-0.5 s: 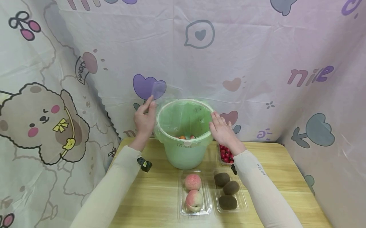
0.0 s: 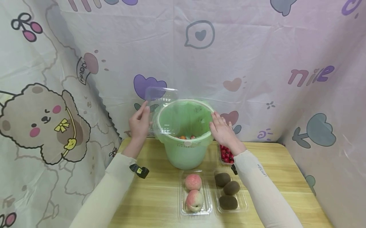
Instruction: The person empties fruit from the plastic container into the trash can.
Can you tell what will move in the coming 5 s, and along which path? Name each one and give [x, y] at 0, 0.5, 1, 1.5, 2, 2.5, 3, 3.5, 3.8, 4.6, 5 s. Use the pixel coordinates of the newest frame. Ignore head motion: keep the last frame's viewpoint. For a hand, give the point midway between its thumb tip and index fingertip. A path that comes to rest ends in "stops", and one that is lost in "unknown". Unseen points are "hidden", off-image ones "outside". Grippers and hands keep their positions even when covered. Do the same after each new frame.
clear plastic container: [162, 111] [158, 119] [153, 129] [148, 143] [146, 156] [148, 167] [152, 180] [151, 189] [151, 190] [151, 194] [151, 194]
left hand: [142, 103] [136, 110] [133, 120] [127, 134] [124, 148] [127, 157] [131, 171] [131, 179] [132, 182] [133, 187] [133, 187]

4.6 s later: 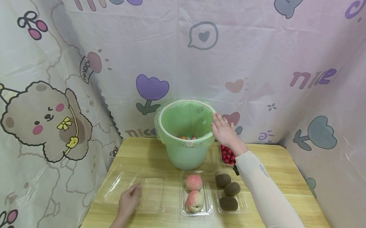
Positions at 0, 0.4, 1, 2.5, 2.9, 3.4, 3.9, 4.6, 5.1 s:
left hand: [134, 186] [134, 187] [133, 187] [161, 175] [169, 181] [176, 189] stops

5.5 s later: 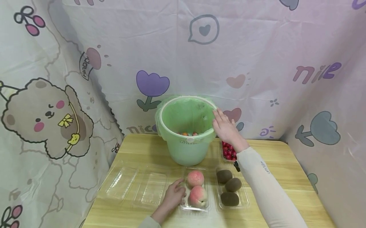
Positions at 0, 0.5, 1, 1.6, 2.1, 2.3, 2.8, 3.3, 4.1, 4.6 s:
clear plastic container: [196, 189] [194, 188] [193, 185] [193, 178] [190, 168] [187, 160] [179, 145] [173, 123] [171, 112] [172, 109]
pink peach: [196, 178] [194, 176] [192, 172] [190, 162] [188, 151] [184, 145] [177, 132] [169, 112] [171, 102] [171, 100]
pink and cream peach: [198, 196] [195, 196] [193, 192] [191, 185] [187, 174] [183, 167] [175, 152] [171, 129] [174, 118] [173, 116]
left hand: [180, 186] [177, 185] [175, 180] [171, 171] [167, 160] [164, 154] [155, 138] [149, 117] [151, 102] [155, 96]

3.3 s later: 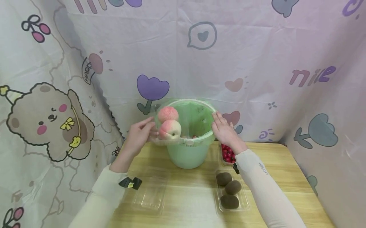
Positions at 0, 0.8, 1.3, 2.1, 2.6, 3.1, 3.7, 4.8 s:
clear plastic container: [173, 125] [171, 114] [172, 112] [175, 112] stops
pink peach: [168, 115] [171, 105] [171, 103] [177, 104] [179, 105] hidden hidden hidden
pink and cream peach: [170, 130] [173, 120] [173, 118] [176, 120] [179, 121] [178, 119] [178, 120] hidden
left hand: [149, 119] [151, 105] [155, 99] [166, 101] [170, 103] [168, 104] [170, 104] [161, 99]

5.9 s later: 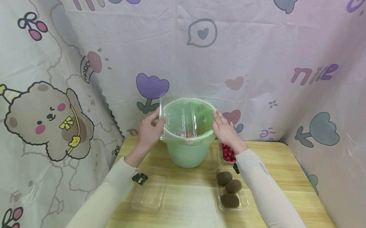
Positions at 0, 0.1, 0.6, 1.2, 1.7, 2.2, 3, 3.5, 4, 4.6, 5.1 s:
clear plastic container: [178, 118] [179, 120] [179, 128] [179, 144] [185, 163] [186, 175] [190, 188] [191, 194] [193, 194] stops
left hand: [158, 112] [158, 113] [158, 122] [158, 138] [162, 156] [166, 170] [174, 182] [178, 187] [178, 188] [179, 191] [179, 191]

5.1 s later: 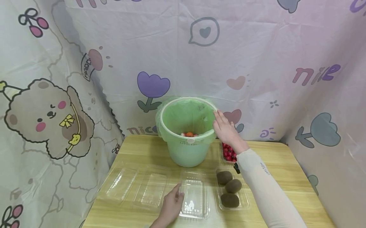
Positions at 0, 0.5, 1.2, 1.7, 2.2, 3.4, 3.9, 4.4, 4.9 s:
left hand: [179, 191] [179, 192] [178, 193] [175, 187] [161, 157] [160, 109] [168, 110] stops

